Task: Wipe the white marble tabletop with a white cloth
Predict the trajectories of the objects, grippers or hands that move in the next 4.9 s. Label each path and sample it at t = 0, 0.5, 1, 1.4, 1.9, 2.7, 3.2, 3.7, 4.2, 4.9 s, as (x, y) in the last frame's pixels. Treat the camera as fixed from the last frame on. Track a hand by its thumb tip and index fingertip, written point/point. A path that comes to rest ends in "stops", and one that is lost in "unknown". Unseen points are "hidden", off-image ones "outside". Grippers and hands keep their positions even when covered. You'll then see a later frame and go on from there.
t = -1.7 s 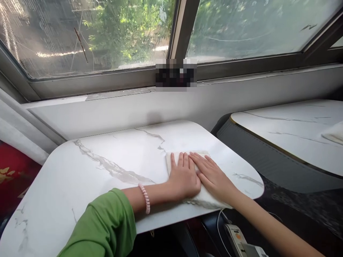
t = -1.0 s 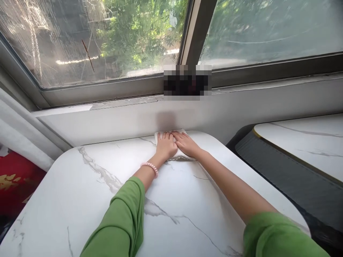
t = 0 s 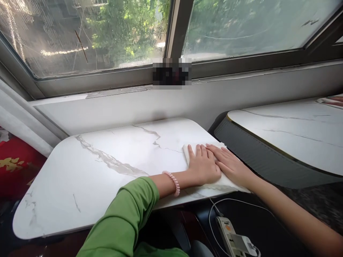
folded white cloth: (212, 167) (185, 134) (184, 126) (203, 148) (208, 171) (161, 130) (165, 142) (165, 184) (139, 147) (133, 142)
left hand: (217, 162)/(208, 147) (187, 129)/(184, 123) (184, 122)/(182, 118) (205, 144)/(200, 134) (212, 167)/(204, 151) (160, 125)/(160, 121) (165, 137)/(163, 130) (169, 181)/(168, 164) (135, 141)/(137, 135) (131, 138)/(131, 132)
right hand: (215, 159)/(203, 147) (188, 129)/(182, 124) (186, 122)/(180, 117) (206, 144)/(198, 133) (212, 165)/(201, 149) (163, 125)/(159, 120) (168, 137)/(162, 130) (170, 179)/(162, 160) (139, 142)/(136, 135) (134, 139)/(131, 132)

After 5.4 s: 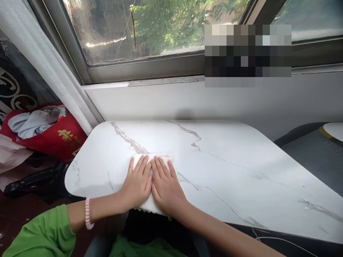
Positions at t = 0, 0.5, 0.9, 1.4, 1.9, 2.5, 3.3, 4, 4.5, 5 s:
folded white cloth: (152, 183) (141, 140) (143, 127) (139, 169) (121, 151) (125, 131) (89, 176) (109, 130) (106, 137) (92, 177)
left hand: (150, 175)/(154, 161) (139, 134)/(142, 129) (139, 122)/(143, 119) (138, 162)/(141, 152) (118, 146)/(121, 140) (122, 128)/(124, 123) (85, 173)/(88, 162) (106, 127)/(109, 123) (104, 135)/(107, 130) (90, 172)/(94, 161)
right hand: (151, 180)/(148, 159) (143, 136)/(141, 128) (143, 123)/(142, 118) (140, 164)/(138, 151) (121, 148)/(120, 138) (124, 128)/(124, 122) (84, 177)/(86, 160) (108, 127)/(108, 122) (105, 136)/(106, 129) (90, 175)/(94, 159)

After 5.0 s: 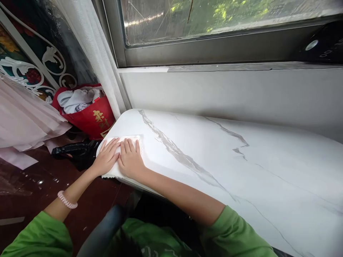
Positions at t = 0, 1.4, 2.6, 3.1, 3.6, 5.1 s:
folded white cloth: (120, 156) (150, 134) (173, 120) (175, 123) (185, 151) (205, 123)
left hand: (118, 152)/(122, 142) (149, 126)/(151, 121) (170, 114)/(173, 110) (173, 118)/(176, 112) (184, 144)/(186, 134) (204, 119)/(207, 112)
right hand: (119, 155)/(122, 141) (151, 129)/(151, 121) (175, 117)/(173, 110) (177, 120)/(177, 112) (189, 147)/(188, 135) (211, 118)/(206, 112)

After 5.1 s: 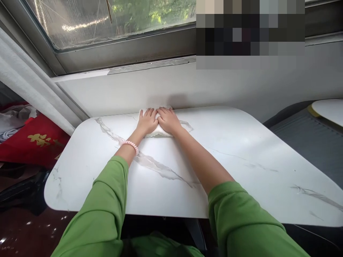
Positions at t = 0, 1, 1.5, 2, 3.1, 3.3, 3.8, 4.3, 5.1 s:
folded white cloth: (158, 122) (179, 176) (177, 118) (189, 134) (218, 137) (210, 122) (213, 123) (285, 190) (242, 125)
left hand: (155, 118)/(156, 111) (180, 171)/(180, 152) (178, 116)/(179, 111) (189, 129)/(186, 119) (220, 133)/(219, 122) (212, 117)/(212, 110) (215, 121)/(214, 111) (301, 190)/(281, 162) (247, 119)/(244, 110)
right hand: (160, 117)/(155, 111) (182, 167)/(176, 150) (181, 114)/(176, 109) (191, 127)/(184, 118) (222, 129)/(212, 120) (214, 116)/(205, 109) (217, 119)/(209, 111) (291, 179)/(271, 156) (247, 118)/(234, 110)

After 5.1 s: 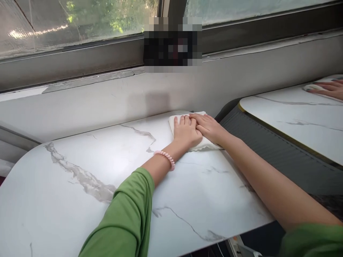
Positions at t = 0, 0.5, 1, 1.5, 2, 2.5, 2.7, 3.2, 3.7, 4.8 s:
folded white cloth: (195, 131) (190, 130) (225, 195) (210, 189) (165, 134) (163, 135) (173, 160) (177, 216) (141, 148) (135, 235)
left hand: (196, 127)/(193, 118) (193, 126)/(189, 117) (232, 193)/(225, 168) (215, 186)/(210, 163) (165, 130)/(165, 122) (164, 134)/(162, 124) (175, 158)/(174, 144) (181, 214)/(179, 185) (140, 144)/(140, 134) (140, 231)/(138, 197)
right hand: (196, 125)/(186, 118) (193, 123)/(184, 117) (231, 186)/(218, 164) (213, 176)/(201, 159) (167, 127)/(161, 122) (166, 130)/(159, 124) (176, 153)/(169, 141) (180, 205)/(169, 180) (140, 141)/(136, 135) (138, 223)/(126, 196)

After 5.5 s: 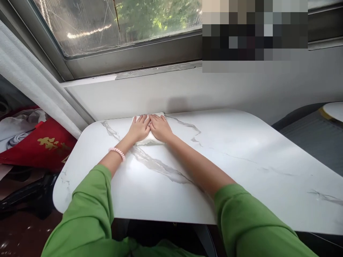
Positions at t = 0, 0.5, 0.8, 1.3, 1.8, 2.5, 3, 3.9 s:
folded white cloth: (150, 128) (149, 131) (145, 162) (128, 168) (128, 127) (104, 175) (81, 190) (105, 132)
left hand: (148, 126)/(150, 117) (147, 129)/(148, 120) (143, 159)/(144, 146) (125, 163)/(128, 150) (125, 124)/(127, 118) (101, 172)/(103, 158) (75, 187)/(80, 170) (100, 131)/(104, 124)
right hand: (152, 123)/(149, 116) (151, 126)/(147, 119) (146, 156)/(142, 144) (128, 165)/(124, 149) (128, 124)/(127, 117) (103, 174)/(100, 158) (77, 189)/(75, 170) (102, 130)/(102, 123)

